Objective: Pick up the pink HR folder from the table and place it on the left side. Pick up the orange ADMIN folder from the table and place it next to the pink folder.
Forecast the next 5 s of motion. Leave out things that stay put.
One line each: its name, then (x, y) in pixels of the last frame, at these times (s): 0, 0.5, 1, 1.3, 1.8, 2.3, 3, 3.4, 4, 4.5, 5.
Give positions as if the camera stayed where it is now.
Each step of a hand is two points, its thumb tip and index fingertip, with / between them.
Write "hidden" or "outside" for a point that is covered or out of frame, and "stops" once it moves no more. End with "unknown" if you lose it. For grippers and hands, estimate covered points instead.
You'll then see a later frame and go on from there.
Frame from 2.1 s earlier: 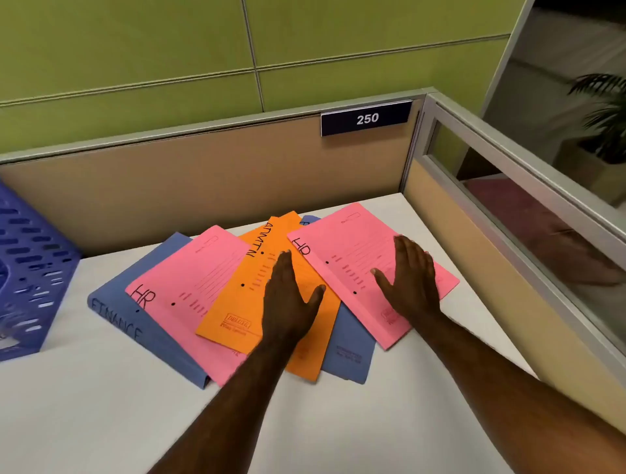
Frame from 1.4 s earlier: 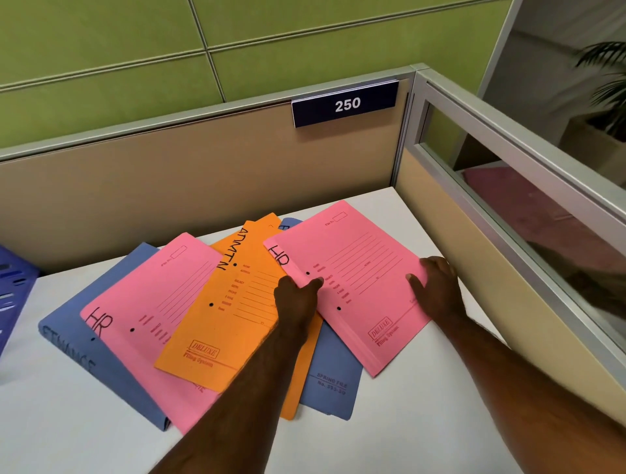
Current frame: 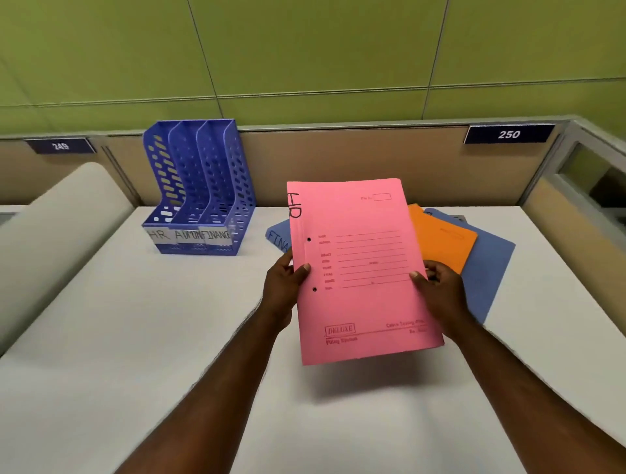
pink HR folder: (362, 270) (217, 314) (146, 358) (137, 378) (146, 387) (121, 375) stops
orange ADMIN folder: (440, 242) (440, 242) (440, 242) (440, 242) (440, 242) (440, 242) (440, 242) (414, 258) (410, 263) (396, 260) (329, 297)
left hand: (301, 266)/(301, 248) (132, 319)/(136, 300) (51, 378)/(55, 354) (46, 388)/(48, 358) (55, 398)/(52, 373) (136, 342)/(127, 323) (346, 285)/(341, 267) (373, 260)/(365, 245) (373, 253)/(359, 244) (354, 264)/(345, 256) (275, 309)/(265, 302)
right hand: (407, 273)/(410, 264) (263, 330)/(261, 327) (177, 388)/(176, 384) (159, 411)/(162, 414) (146, 416)/(152, 415) (195, 387)/(208, 375) (410, 308)/(414, 295) (449, 283)/(460, 279) (443, 283)/(450, 273) (440, 285)/(442, 269) (371, 325)/(375, 305)

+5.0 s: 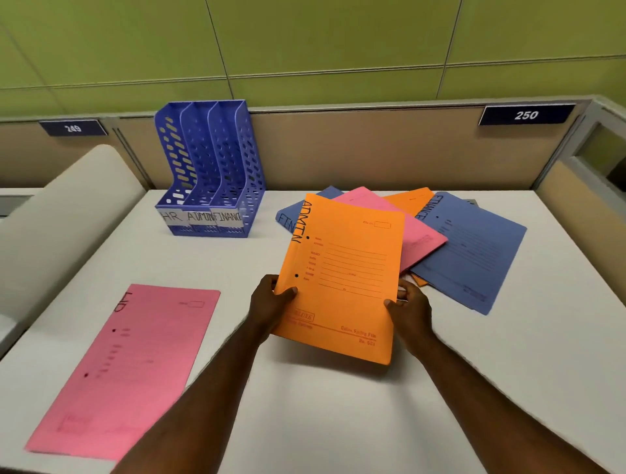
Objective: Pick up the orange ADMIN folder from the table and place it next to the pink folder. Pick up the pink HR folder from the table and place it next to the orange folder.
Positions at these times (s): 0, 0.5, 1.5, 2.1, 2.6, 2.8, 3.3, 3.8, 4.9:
orange ADMIN folder: (342, 277) (273, 334) (261, 370) stops
pink HR folder: (406, 225) (406, 225) (406, 225) (406, 225) (406, 225) (406, 225) (356, 249) (366, 247) (328, 228)
left hand: (290, 288)/(281, 281) (219, 347)/(207, 330) (211, 388)/(189, 360) (290, 321)/(274, 294) (357, 276)/(339, 254) (364, 264)/(345, 245) (357, 249)/(340, 238) (349, 240)/(348, 239) (286, 245)/(290, 234)
right hand: (384, 304)/(388, 285) (313, 363)/(320, 340) (294, 391)/(320, 368) (378, 321)/(391, 305) (422, 257)/(433, 242) (423, 240)/(434, 227) (417, 241)/(431, 225) (423, 248)/(434, 234) (390, 254)/(396, 235)

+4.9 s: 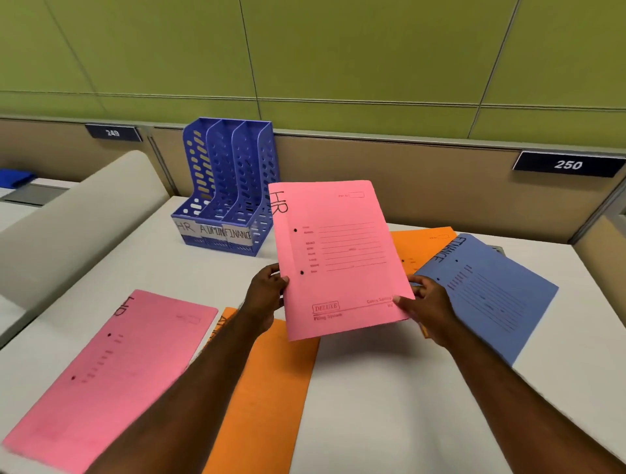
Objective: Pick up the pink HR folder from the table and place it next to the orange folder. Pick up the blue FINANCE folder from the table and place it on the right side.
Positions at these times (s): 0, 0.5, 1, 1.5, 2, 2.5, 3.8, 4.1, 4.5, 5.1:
pink HR folder: (337, 257) (255, 285) (169, 317) (156, 354) (161, 369) (140, 352) stops
blue FINANCE folder: (489, 293) (489, 293) (489, 293) (489, 293) (489, 293) (489, 293) (489, 293) (466, 303) (463, 306) (461, 301)
left hand: (285, 277)/(291, 265) (150, 312)/(166, 301) (38, 348)/(54, 334) (22, 369)/(45, 356) (33, 381)/(58, 370) (53, 348)/(58, 338) (360, 303)/(362, 295) (398, 293)/(397, 285) (417, 294)/(401, 275) (423, 288)/(411, 278)
right hand: (395, 300)/(404, 280) (276, 317)/(285, 307) (160, 368)/(181, 348) (137, 410)/(151, 391) (129, 422)/(146, 402) (142, 391)/(158, 390) (447, 343)/(459, 335) (488, 341)/(504, 333) (490, 341)/(518, 331) (493, 343)/(523, 333)

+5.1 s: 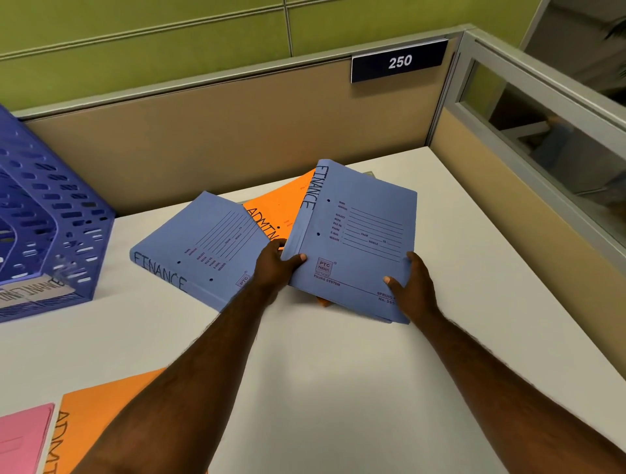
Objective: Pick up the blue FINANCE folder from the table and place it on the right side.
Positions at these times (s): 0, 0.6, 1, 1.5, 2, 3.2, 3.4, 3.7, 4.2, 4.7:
blue FINANCE folder: (354, 239) (327, 245) (254, 290) (216, 392) (272, 461) (325, 448) (322, 452) (326, 449) stops
left hand: (304, 254)/(291, 245) (257, 295)/(244, 283) (149, 385)/(140, 354) outside outside outside outside outside (191, 406)/(174, 375) (272, 296)/(257, 276)
right hand: (387, 279)/(410, 255) (371, 275)/(386, 257) (295, 327)/(313, 300) (256, 443)/(286, 395) outside/(348, 463) outside/(398, 437) (379, 470)/(397, 426) (353, 445)/(362, 410) (342, 379)/(355, 345) (375, 274)/(390, 246)

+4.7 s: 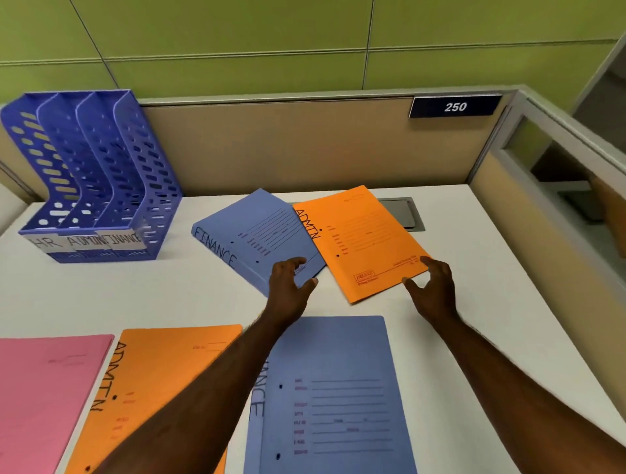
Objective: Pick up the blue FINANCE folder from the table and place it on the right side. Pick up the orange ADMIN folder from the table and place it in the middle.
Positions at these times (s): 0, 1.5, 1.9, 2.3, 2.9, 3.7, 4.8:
orange ADMIN folder: (362, 241) (349, 237) (282, 269) (198, 326) (185, 395) (186, 414) (175, 415)
left hand: (316, 279)/(305, 261) (315, 279)/(308, 264) (204, 341)/(204, 313) (73, 432)/(85, 390) outside/(60, 464) outside/(60, 457) (241, 296)/(236, 280)
right hand: (405, 281)/(422, 260) (393, 259)/(403, 254) (324, 306)/(328, 300) (233, 386)/(245, 372) (205, 470)/(223, 447) (205, 472)/(233, 451) (318, 276)/(331, 262)

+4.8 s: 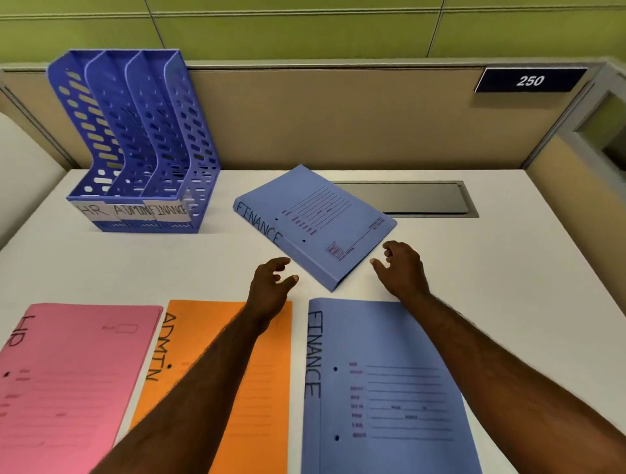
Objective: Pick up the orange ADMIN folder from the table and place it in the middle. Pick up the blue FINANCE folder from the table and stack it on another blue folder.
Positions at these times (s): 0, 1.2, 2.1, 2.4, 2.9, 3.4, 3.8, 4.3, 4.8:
blue FINANCE folder: (315, 223) (315, 223) (352, 272) (372, 316) (410, 386) (403, 402) (404, 399) (410, 383) (410, 383)
left hand: (295, 276)/(288, 259) (306, 245)/(292, 239) (304, 319)/(295, 290) (303, 368)/(301, 327) (336, 447)/(332, 398) (344, 447)/(337, 415) (345, 442)/(321, 396) (260, 419)/(244, 385) (65, 417)/(57, 388)
right hand: (372, 260)/(385, 246) (370, 238)/(388, 222) (416, 294)/(432, 276) (438, 359)/(460, 338) (479, 456)/(504, 433) (465, 451)/(486, 434) (456, 431)/(484, 417) (356, 385)/(372, 361) (180, 390)/(199, 358)

